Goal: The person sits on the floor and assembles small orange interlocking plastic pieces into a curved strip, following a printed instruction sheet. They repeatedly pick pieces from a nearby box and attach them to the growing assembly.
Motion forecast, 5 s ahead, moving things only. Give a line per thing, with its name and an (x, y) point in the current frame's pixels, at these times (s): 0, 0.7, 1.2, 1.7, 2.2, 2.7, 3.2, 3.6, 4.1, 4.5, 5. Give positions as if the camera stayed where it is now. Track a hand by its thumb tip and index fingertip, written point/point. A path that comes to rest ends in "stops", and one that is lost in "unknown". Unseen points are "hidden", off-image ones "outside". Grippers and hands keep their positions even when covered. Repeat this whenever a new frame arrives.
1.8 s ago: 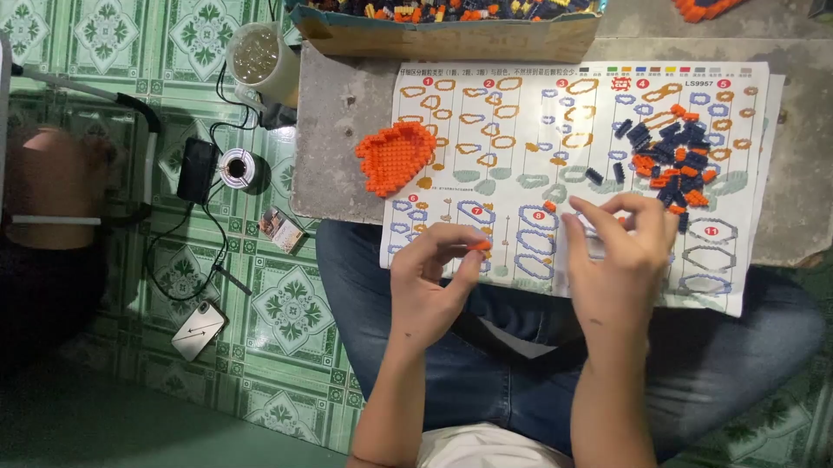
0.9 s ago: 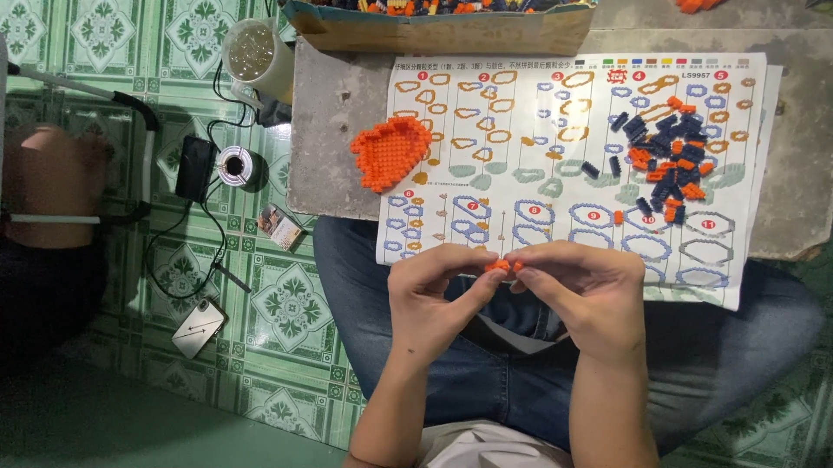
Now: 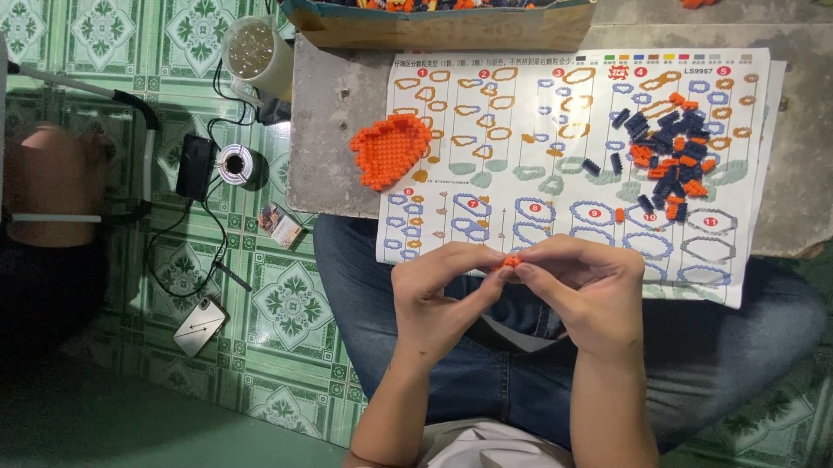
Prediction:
orange brick strip assembly: (512, 261) (509, 250) (507, 245) (506, 243) (506, 241) (500, 246) (498, 245) (492, 242) (503, 204) (443, 215) (478, 225)
left hand: (511, 271)/(504, 253) (503, 262)/(497, 242) (497, 253)/(498, 226) (498, 256)/(498, 226) (498, 254)/(496, 224) (494, 251)/(492, 220) (496, 258)/(492, 216) (492, 259)/(484, 227) (508, 229)/(505, 185) (450, 232)/(444, 207) (480, 239)/(484, 217)
right hand: (518, 267)/(521, 254) (520, 265)/(518, 247) (516, 263)/(519, 247) (514, 258)/(522, 246) (513, 258)/(523, 245) (516, 262)/(516, 246) (509, 266)/(513, 247) (513, 260)/(520, 244) (664, 176)/(677, 152) (668, 179)/(675, 155) (571, 246)/(571, 222)

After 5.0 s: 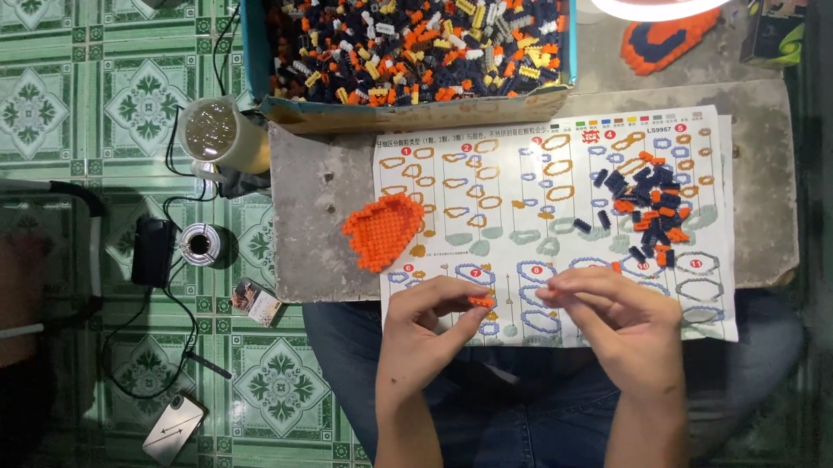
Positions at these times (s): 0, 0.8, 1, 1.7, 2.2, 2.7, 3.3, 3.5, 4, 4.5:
orange brick strip assembly: (480, 302) (502, 306) (506, 305) (506, 307) (505, 312) (480, 302) (481, 305) (480, 308) (486, 303) (488, 303)
small orange brick: (544, 291) (522, 308) (521, 306) hidden hidden hidden hidden hidden hidden hidden
small orange brick: hidden hidden hidden hidden hidden (681, 242) (677, 246) (698, 242) (586, 291) (548, 302)
left hand: (484, 315)/(485, 294) (506, 321)/(503, 292) (508, 322)/(503, 293) (511, 321)/(513, 296) (511, 324)/(514, 303) (483, 319)/(486, 295) (483, 320)/(483, 301) (483, 323)/(482, 303) (491, 317)/(492, 296) (495, 319)/(490, 293)
right hand: (564, 306)/(562, 286) (527, 321)/(527, 299) (526, 319)/(525, 297) (526, 321)/(525, 300) (519, 323)/(524, 306) (712, 259)/(717, 236) (686, 266)/(699, 240) (700, 256)/(711, 225) (590, 308)/(594, 280) (548, 314)/(552, 291)

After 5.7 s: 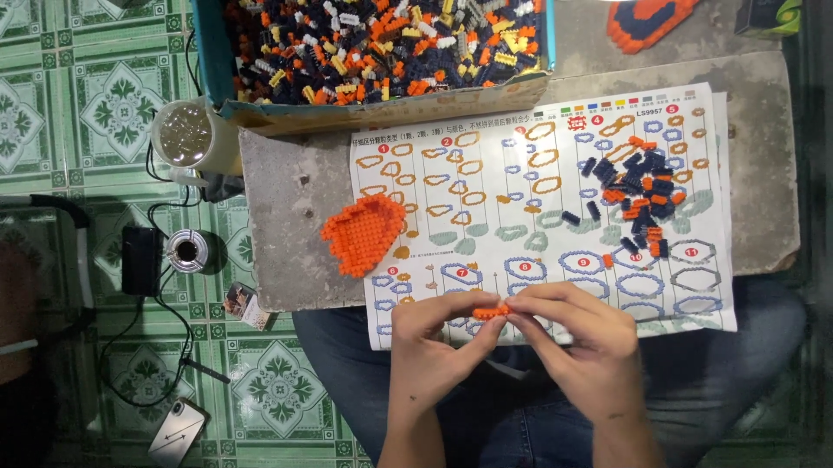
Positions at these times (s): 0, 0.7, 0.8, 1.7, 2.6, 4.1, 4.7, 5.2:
orange brick strip assembly: (489, 312) (488, 300) (486, 298) (488, 302) (481, 303) hidden (538, 317) (541, 333)
small orange brick: hidden hidden hidden (618, 211) (568, 278) (577, 293) (557, 315) hidden
left hand: (502, 325)/(494, 297) (491, 321)/(486, 296) (488, 321)/(485, 293) (492, 317)/(487, 285) (483, 318)/(489, 288) (525, 283)/(554, 251) (552, 341)/(537, 295) (556, 359)/(543, 321)
right hand: (512, 324)/(511, 303) (612, 204)/(614, 183) (617, 200)/(615, 185) (620, 223)/(629, 198) (582, 292)/(581, 269) (584, 285)/(582, 275) (564, 319)/(562, 302) (554, 336)/(550, 318)

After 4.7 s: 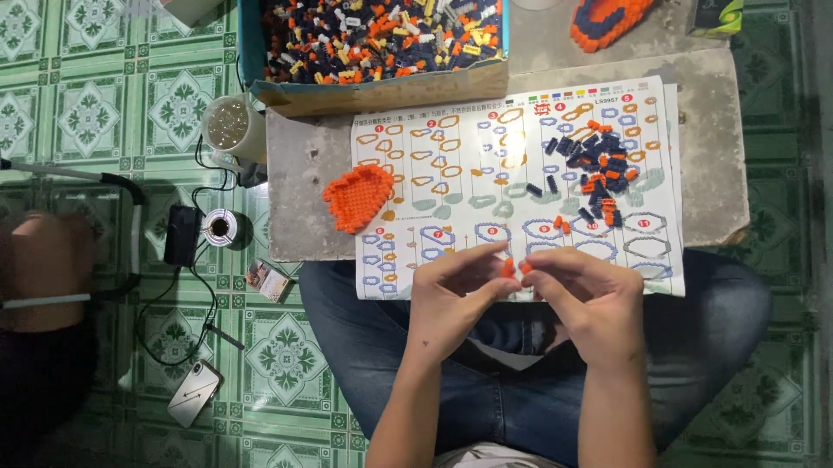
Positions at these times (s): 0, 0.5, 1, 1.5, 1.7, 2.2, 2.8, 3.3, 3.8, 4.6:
orange brick strip assembly: (508, 268) (508, 279) (505, 280) (503, 280) (482, 274) (472, 265) (470, 259) (460, 264) (463, 270) (455, 265)
left hand: (518, 288)/(507, 249) (518, 299)/(509, 266) (510, 297)/(502, 268) (497, 300)/(498, 256) (473, 286)/(480, 259) (466, 275)/(464, 249) (463, 271)/(459, 244) (466, 279)/(457, 239) (466, 287)/(458, 260) (462, 281)/(457, 256)
right hand: (531, 271)/(529, 255) (520, 284)/(518, 267) (517, 286)/(514, 269) (518, 290)/(515, 270) (506, 288)/(507, 270) (499, 285)/(503, 266) (493, 280)/(498, 261) (479, 289)/(486, 269) (484, 290)/(485, 277) (652, 214)/(647, 190)

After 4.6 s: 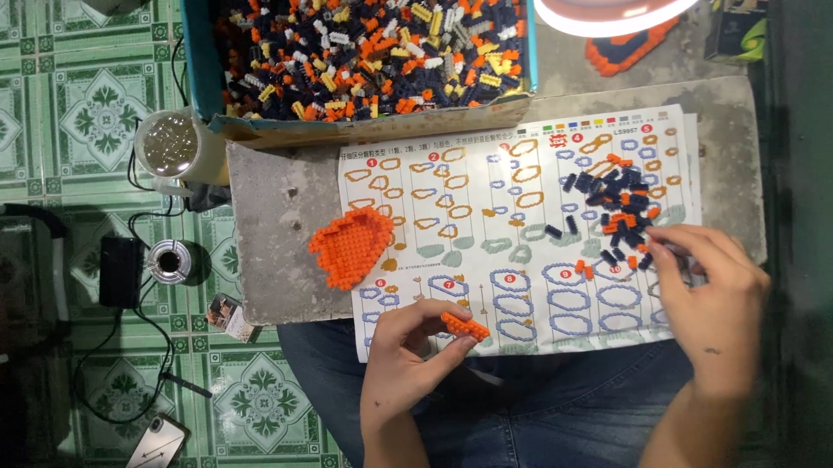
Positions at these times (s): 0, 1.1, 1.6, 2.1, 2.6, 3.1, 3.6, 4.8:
orange brick strip assembly: (465, 326) (460, 319) (463, 310) (462, 317) (451, 313) (458, 315) (467, 319) (474, 318)
small orange brick: hidden hidden hidden hidden hidden (548, 332) (541, 331) (499, 321)
left hand: (475, 344)/(467, 317) (469, 338)/(464, 312) (465, 330)/(465, 303) (465, 337)/(465, 309) (456, 330)/(456, 310) (467, 331)/(464, 309) (475, 333)/(472, 313) (477, 330)/(478, 311)
right hand: (662, 254)/(659, 230) (621, 244)/(621, 222) (405, 43)/(387, 45) (411, 64)/(414, 56) (538, 275)/(541, 262) (555, 351)/(554, 329) (547, 347)/(545, 322) (506, 332)/(501, 308)

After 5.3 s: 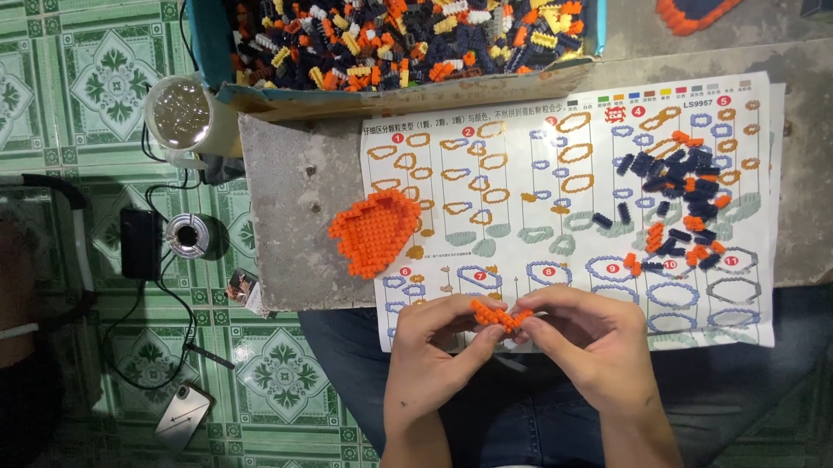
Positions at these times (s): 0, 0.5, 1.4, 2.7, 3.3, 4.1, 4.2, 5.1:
small orange brick: hidden hidden hidden hidden (660, 259) (522, 308) (520, 306) hidden
right hand: (529, 329)/(526, 303) (530, 334)/(527, 304) (621, 287)/(628, 261) (642, 279)/(645, 261) (653, 270)/(666, 254) (531, 327)/(534, 306) (529, 325)/(532, 304) (528, 327)/(534, 293)

